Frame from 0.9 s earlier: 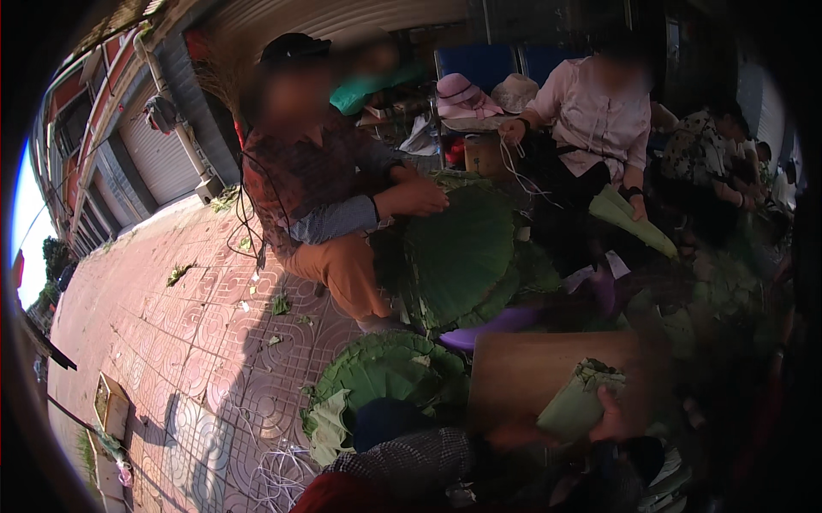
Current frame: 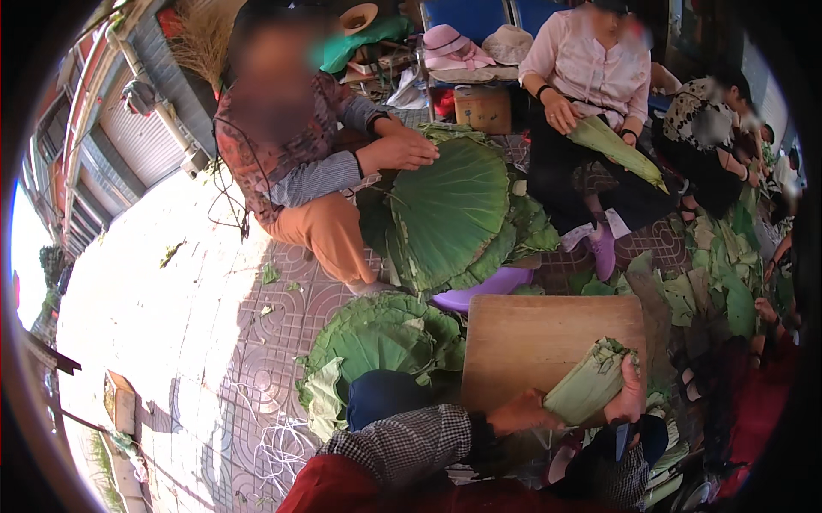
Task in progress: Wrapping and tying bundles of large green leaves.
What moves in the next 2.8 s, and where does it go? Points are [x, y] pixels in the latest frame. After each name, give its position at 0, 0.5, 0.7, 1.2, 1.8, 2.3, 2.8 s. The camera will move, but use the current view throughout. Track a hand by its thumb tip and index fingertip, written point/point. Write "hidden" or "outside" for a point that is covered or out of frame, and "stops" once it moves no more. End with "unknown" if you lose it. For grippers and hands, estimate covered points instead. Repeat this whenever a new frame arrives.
folded green leaf bundle: [590, 382] [576, 372] [580, 375] [579, 385] stops
left hand: [557, 426]/[555, 412] [547, 417]/[557, 398] [531, 427]/[556, 417] [543, 444]/[566, 422] [550, 426]/[563, 409] stops
right hand: [631, 356]/[609, 346] [592, 359]/[579, 352] [598, 362]/[584, 354] [610, 362]/[597, 349] [617, 354]/[595, 348] [623, 356]/[603, 349] [627, 360]/[605, 346]

